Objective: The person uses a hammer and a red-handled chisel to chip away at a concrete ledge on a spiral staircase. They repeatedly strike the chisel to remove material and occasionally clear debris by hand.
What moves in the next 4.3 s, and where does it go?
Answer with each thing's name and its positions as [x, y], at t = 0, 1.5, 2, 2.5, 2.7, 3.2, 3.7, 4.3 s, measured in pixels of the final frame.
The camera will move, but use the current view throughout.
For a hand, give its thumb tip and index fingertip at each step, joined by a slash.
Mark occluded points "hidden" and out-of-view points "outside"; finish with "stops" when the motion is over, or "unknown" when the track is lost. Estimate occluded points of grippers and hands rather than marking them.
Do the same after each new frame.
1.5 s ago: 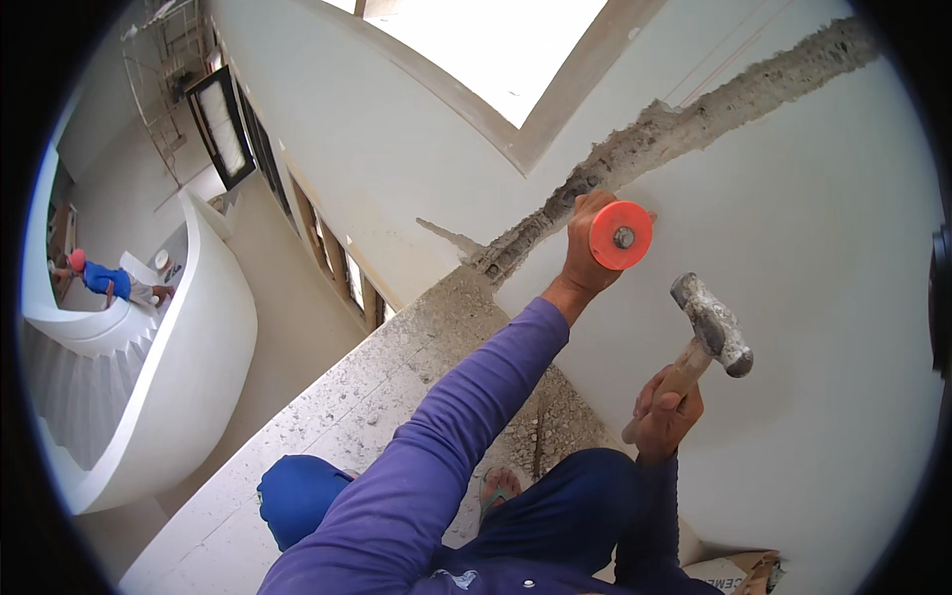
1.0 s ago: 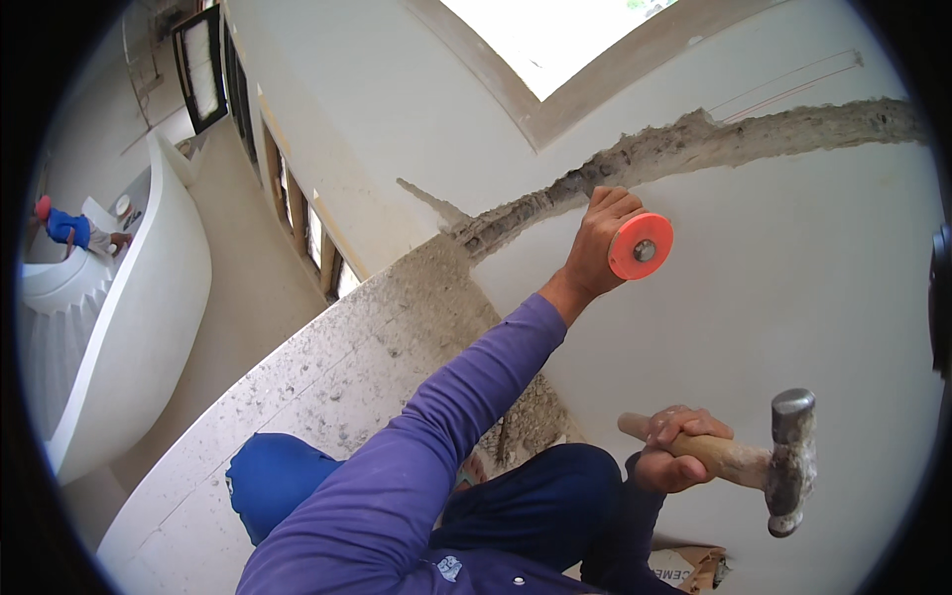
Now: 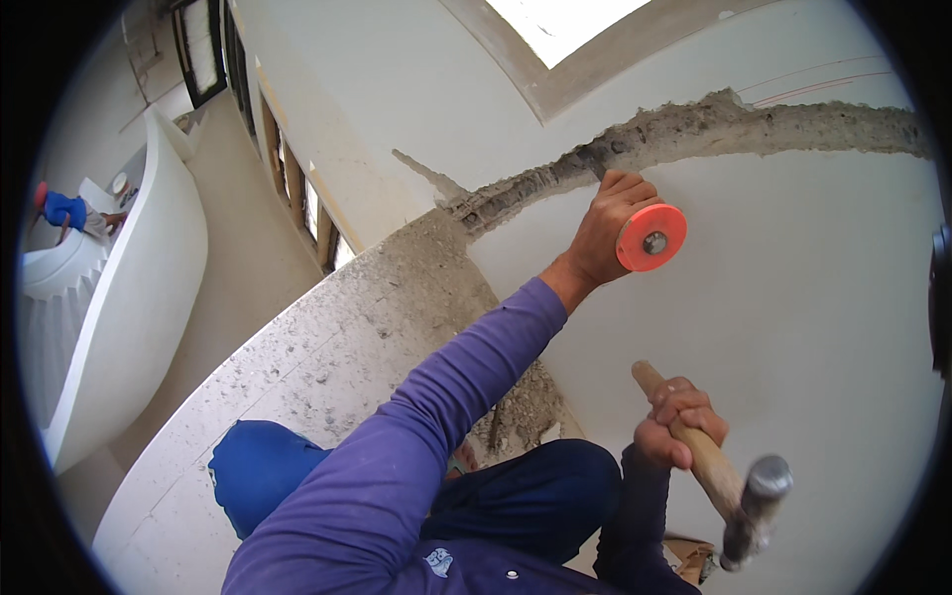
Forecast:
wooden-handled ball-peen hammer: [718, 476] [746, 263] [794, 264] [824, 279] [906, 427] [860, 356] [725, 346] [691, 333]
steel chisel with red hand guard: [641, 229] [655, 158] [662, 150] [664, 150] [672, 146] [667, 150] [499, 140] [547, 99]
left hand: [670, 228]/[661, 222] [679, 164]/[669, 158] [681, 167]/[674, 160] [678, 160]/[673, 151] [688, 159]/[680, 148] [681, 161]/[674, 151] [545, 124]/[541, 136] [604, 80]/[575, 113]
right hand: [670, 415]/[674, 388] [757, 291]/[731, 310] [797, 292]/[764, 317] [829, 299]/[788, 319] [890, 401]/[847, 355] [839, 344]/[801, 332] [726, 371]/[668, 378] [693, 352]/[649, 363]

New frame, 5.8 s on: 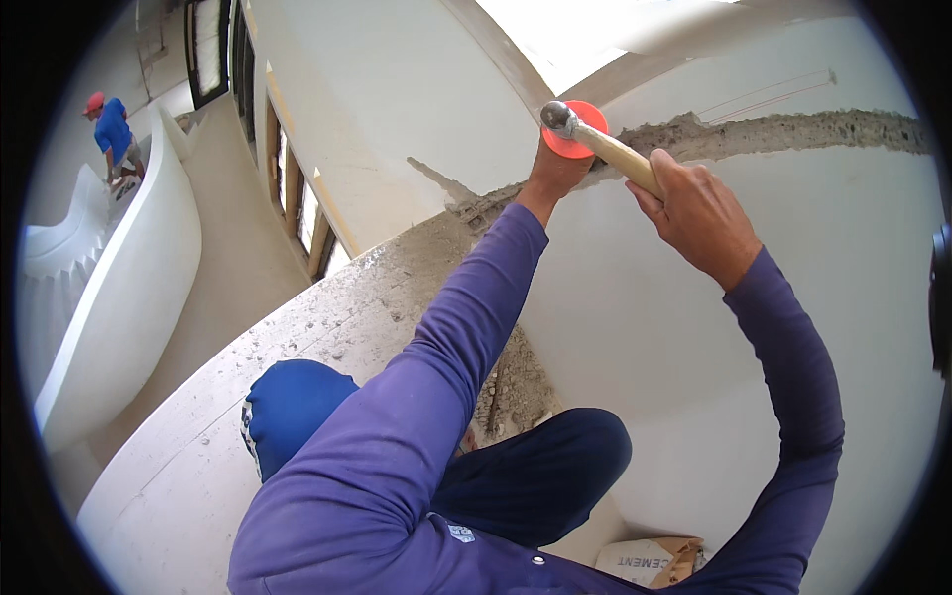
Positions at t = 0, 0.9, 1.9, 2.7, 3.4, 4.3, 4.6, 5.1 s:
wooden-handled ball-peen hammer: [617, 155] [661, 194] [582, 364] [489, 365] [506, 377] stops
steel chisel with red hand guard: [570, 140] [598, 161] [518, 240] [410, 372] [424, 424] [412, 413] [409, 396] [400, 402]
left hand: [608, 134]/[601, 131] [617, 161]/[610, 140] [545, 245]/[546, 233] [430, 406]/[420, 389] [449, 471]/[442, 450] [459, 473]/[454, 464] [464, 457]/[453, 450] [474, 462]/[436, 460]
right hand: [634, 167]/[659, 167] [674, 213]/[687, 214] [567, 378]/[568, 389] [495, 380]/[507, 366] [536, 202]/[542, 183] [497, 229]/[502, 215] [504, 225]/[510, 208] [476, 253]/[477, 236]

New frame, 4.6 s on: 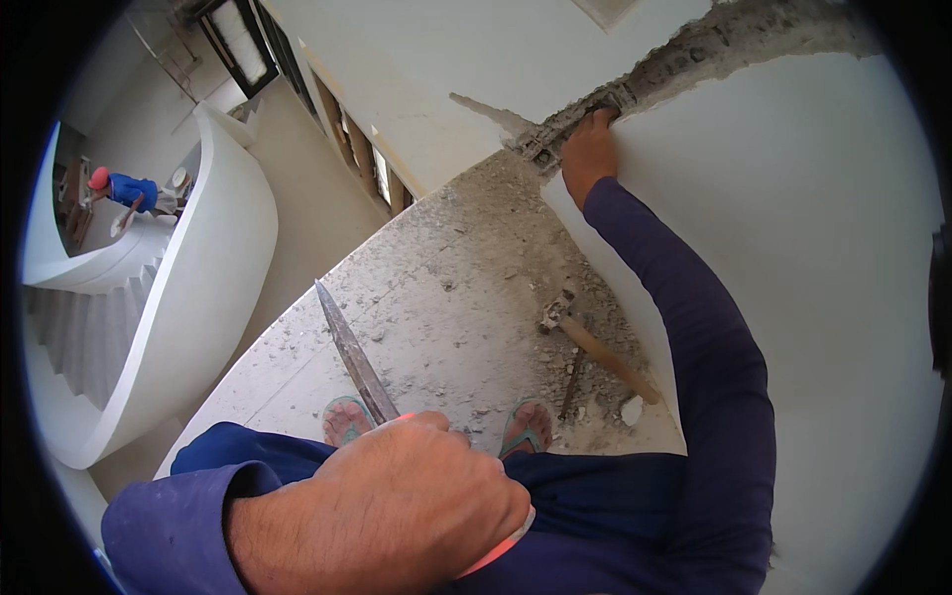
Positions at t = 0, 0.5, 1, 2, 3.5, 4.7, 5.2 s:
left hand: [470, 531]/[455, 521] [483, 539]/[430, 529] [456, 538]/[437, 545] [473, 522]/[450, 510] [473, 526]/[450, 509] [486, 520]/[468, 504] [488, 517]/[464, 502]
right hand: [585, 157]/[591, 134] [554, 195]/[555, 174] [532, 226]/[532, 207] [506, 187]/[522, 164] [500, 203]/[505, 201] [519, 181]/[528, 179] [518, 181]/[520, 186]

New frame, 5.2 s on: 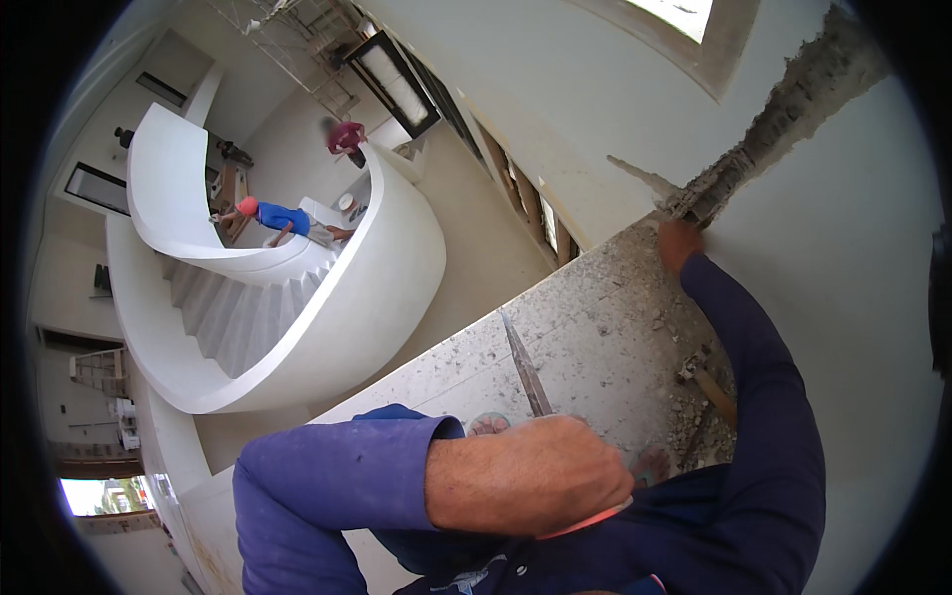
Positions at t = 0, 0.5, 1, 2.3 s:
wooden-handled ball-peen hammer: [714, 393] [714, 393] [714, 393] [732, 440]
steel chisel with red hand guard: [549, 428] [556, 429] [541, 431] [754, 54]
left hand: [588, 507]/[574, 490] [587, 509]/[579, 491] [579, 507]/[569, 489] [808, 76]/[799, 78]
right hand: [670, 238]/[673, 242] [652, 237]/[653, 216] [656, 271]/[672, 246] [709, 435]/[719, 436]

